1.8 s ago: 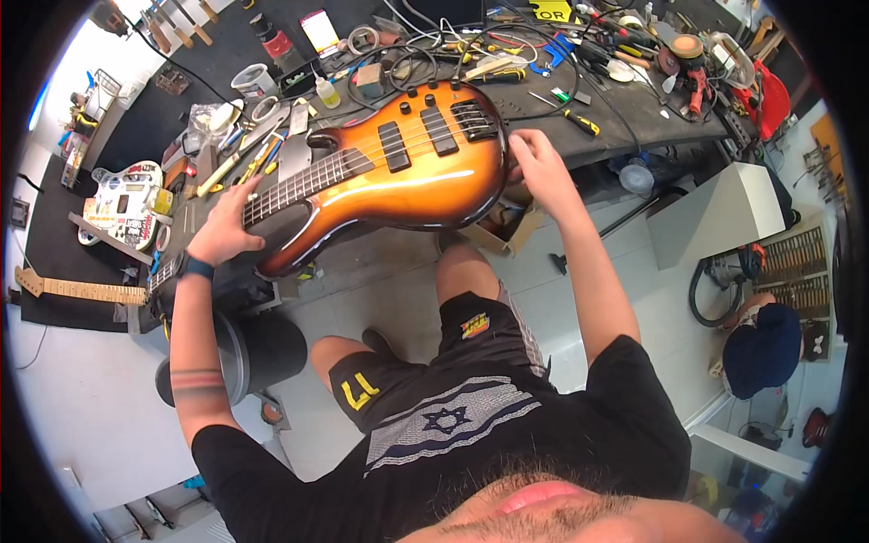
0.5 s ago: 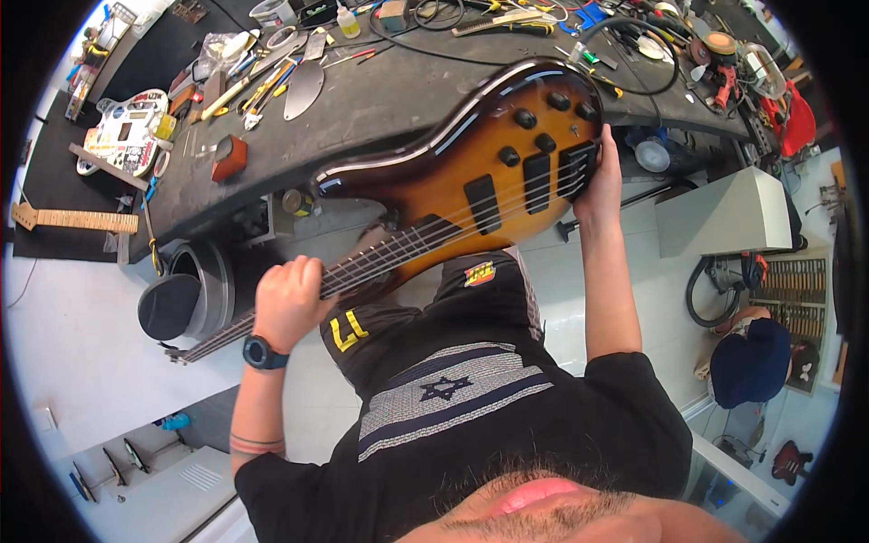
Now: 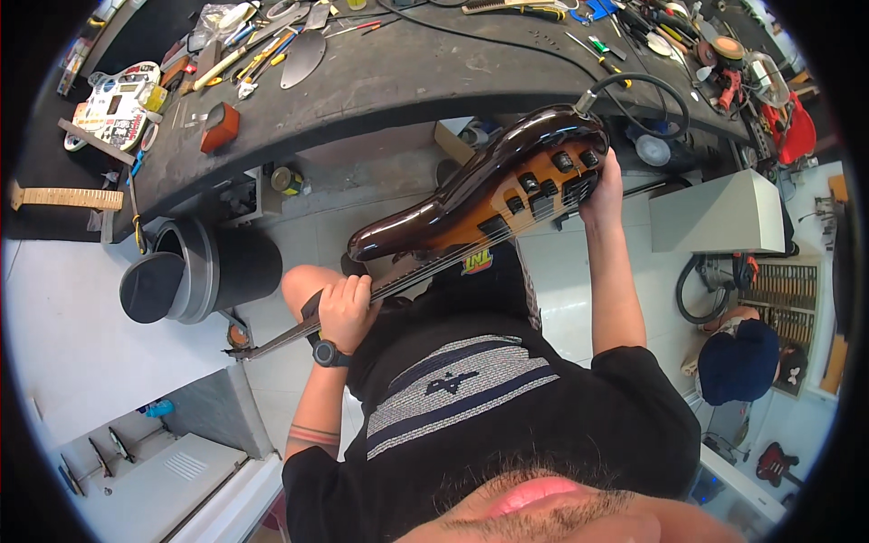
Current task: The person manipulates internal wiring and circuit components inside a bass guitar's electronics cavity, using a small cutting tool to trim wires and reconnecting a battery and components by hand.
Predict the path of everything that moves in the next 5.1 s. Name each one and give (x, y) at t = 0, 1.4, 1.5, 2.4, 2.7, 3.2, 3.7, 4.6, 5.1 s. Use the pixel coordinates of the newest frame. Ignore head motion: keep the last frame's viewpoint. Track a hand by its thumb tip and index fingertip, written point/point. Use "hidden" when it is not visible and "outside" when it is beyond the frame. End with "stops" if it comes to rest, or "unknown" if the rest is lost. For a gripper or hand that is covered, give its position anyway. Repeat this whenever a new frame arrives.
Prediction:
sunburst bass guitar: (489, 197) (475, 237) stops
small green and tan circuit board: hidden (472, 268) (472, 268) (477, 270) (474, 269) (471, 273) (472, 273) (492, 304) (504, 303)
black plastic battery holder: hidden (410, 238) (410, 238) (421, 239) (417, 243) (418, 253) (419, 258) (440, 289) (459, 289)
white and green 9V battery: hidden (418, 220) (418, 220) (418, 220) (418, 220) (418, 220) (418, 220) (450, 243) (461, 248)
left hand: (377, 300)/(368, 278) (369, 294)/(368, 271) (370, 295)/(368, 270) (427, 252)/(423, 225) (421, 253)/(417, 234) (424, 261)/(418, 245) (429, 267)/(421, 251) (449, 292)/(440, 279) (460, 301)/(451, 284)
right hand: (604, 143)/(584, 130) (543, 182)/(518, 186) (540, 206)/(519, 205) (479, 276)/(484, 255) (481, 272)/(485, 258) (482, 272)/(486, 260) (483, 273)/(487, 261) (492, 301)/(497, 284) (502, 302)/(504, 287)

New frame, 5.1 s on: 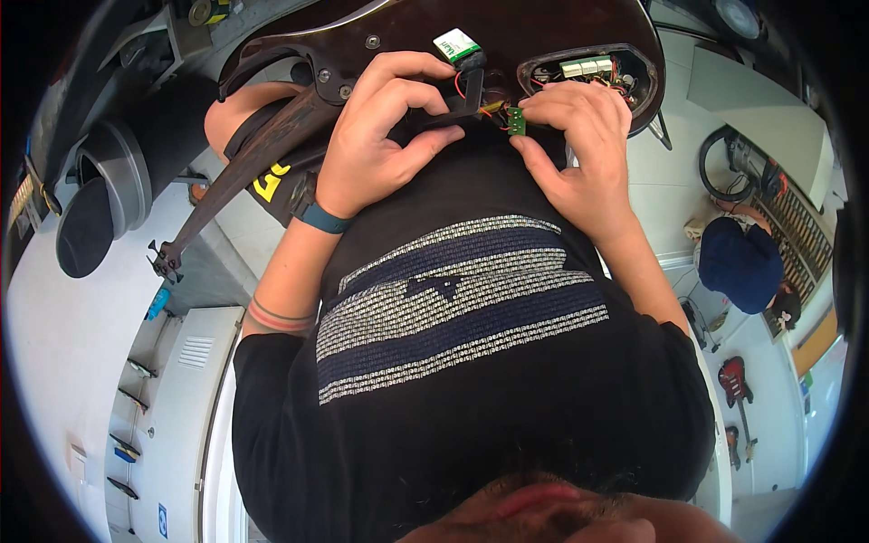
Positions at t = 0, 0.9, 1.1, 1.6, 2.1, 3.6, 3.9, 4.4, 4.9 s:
small green and tan circuit board: (516, 121) (531, 112) (533, 112) (534, 113) (533, 109) (512, 101) (508, 83) (511, 87) (511, 92)
black plastic battery holder: (451, 109) (463, 103) (463, 104) (458, 112) (452, 119) (440, 85) (429, 50) hidden hidden
left hand: (453, 133)/(437, 109) (464, 135)/(453, 90) (464, 136)/(455, 90) (451, 131)/(459, 92) (436, 129)/(482, 87) (455, 87)/(468, 44) (442, 71)/(466, 50) (479, 80)/(487, 71) (482, 97)/(487, 86)
right hand: (522, 138)/(532, 119) (529, 125)/(535, 76) (530, 125)/(537, 82) (532, 127)/(534, 93) (533, 125)/(543, 119) (520, 108)/(522, 92) (518, 89)/(521, 79) (523, 84)/(526, 82) (534, 83)/(543, 86)

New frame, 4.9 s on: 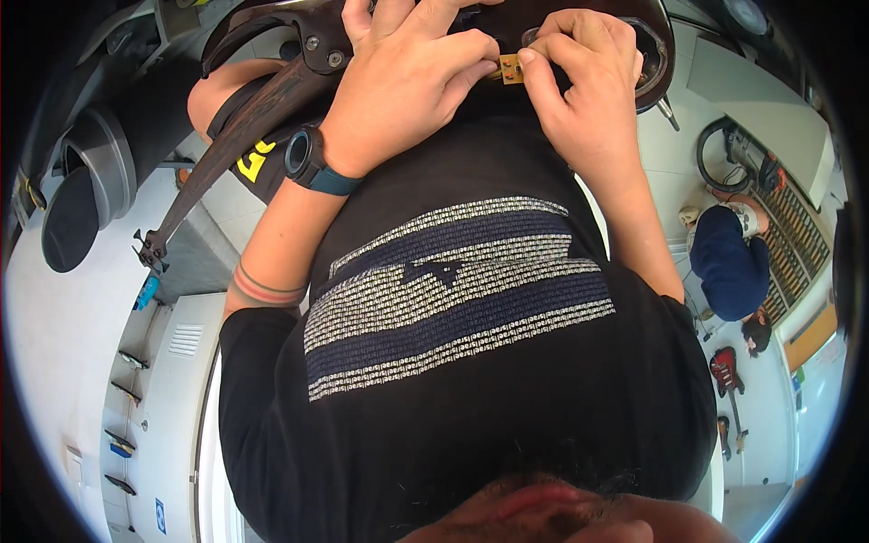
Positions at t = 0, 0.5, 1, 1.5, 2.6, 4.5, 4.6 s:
small green and tan circuit board: (511, 68) (510, 72) (496, 64) (497, 65) (494, 59) (501, 100) (501, 99)
left hand: (483, 67)/(489, 56) (481, 69)/(483, 60) (470, 68)/(475, 59) (469, 70)/(473, 60) (475, 67)/(477, 62) (473, 74)/(489, 73) (473, 74)/(489, 74)
right hand: (540, 55)/(549, 59) (526, 63)/(530, 58) (523, 75)/(519, 59) (521, 80)/(531, 54) (515, 76)/(526, 47) (522, 114)/(527, 116) (522, 114)/(527, 116)

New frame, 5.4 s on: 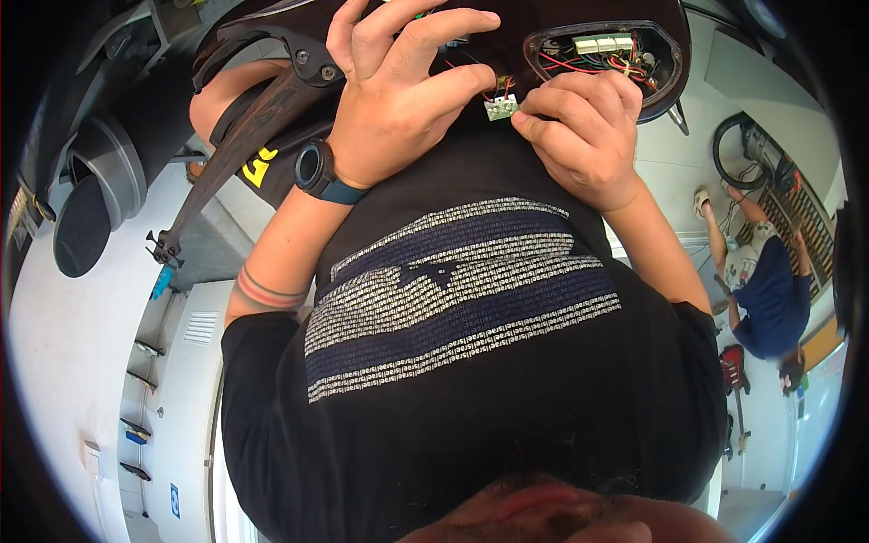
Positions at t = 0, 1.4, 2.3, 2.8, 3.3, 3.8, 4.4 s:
small green and tan circuit board: (501, 107) (500, 107) (499, 106) (501, 107) (505, 103) (505, 76) (503, 78)
left hand: (467, 82)/(476, 82) (475, 84)/(480, 84) (470, 80)/(477, 83) (475, 81)/(477, 84) (478, 83)/(478, 84) (483, 77)/(482, 71) (489, 82)/(481, 74)
right hand: (524, 121)/(528, 124) (522, 118)/(531, 127) (523, 118)/(532, 128) (522, 117)/(536, 129) (529, 107)/(532, 105) (532, 85)/(534, 79) (533, 79)/(528, 71)

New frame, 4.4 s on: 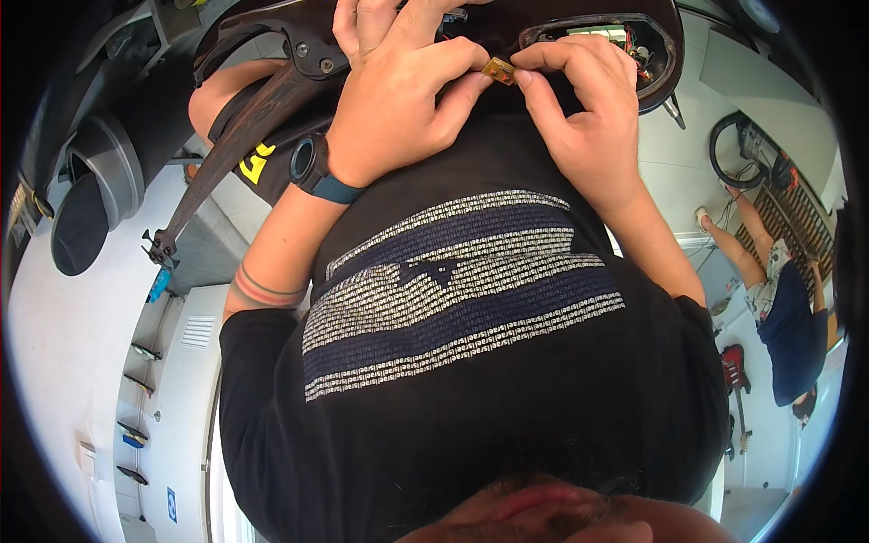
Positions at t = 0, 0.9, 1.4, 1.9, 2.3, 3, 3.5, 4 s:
small green and tan circuit board: (498, 71) (496, 70) (495, 71) (491, 68) (492, 69) (492, 71) (496, 95) (501, 99)
left hand: (485, 76)/(476, 67) (479, 76)/(471, 71) (482, 80)/(476, 72) (478, 82)/(472, 73) (477, 77)/(468, 69) (477, 78)/(469, 72) (472, 86)/(468, 82) (480, 96)/(473, 90)
right hand: (528, 72)/(522, 64) (521, 73)/(516, 58) (518, 81)/(516, 66) (514, 84)/(519, 68) (512, 81)/(518, 66) (514, 84)/(516, 70) (522, 104)/(519, 96) (525, 110)/(531, 107)

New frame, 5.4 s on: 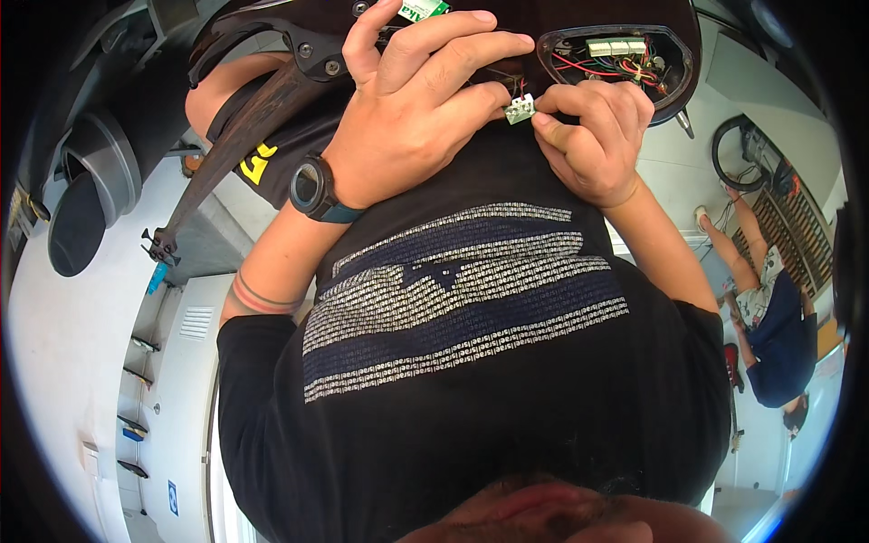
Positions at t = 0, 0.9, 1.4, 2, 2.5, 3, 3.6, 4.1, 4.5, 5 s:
left hand: (489, 109)/(493, 102) (490, 106)/(484, 93) (487, 104)/(479, 91) (485, 101)/(487, 92) stops
right hand: (533, 112)/(555, 127) (533, 117)/(548, 131) (534, 117)/(554, 136) (533, 117)/(546, 128) (534, 112)/(545, 120) (536, 113)/(542, 111) (539, 110)/(539, 103) (539, 110)/(541, 111) stops

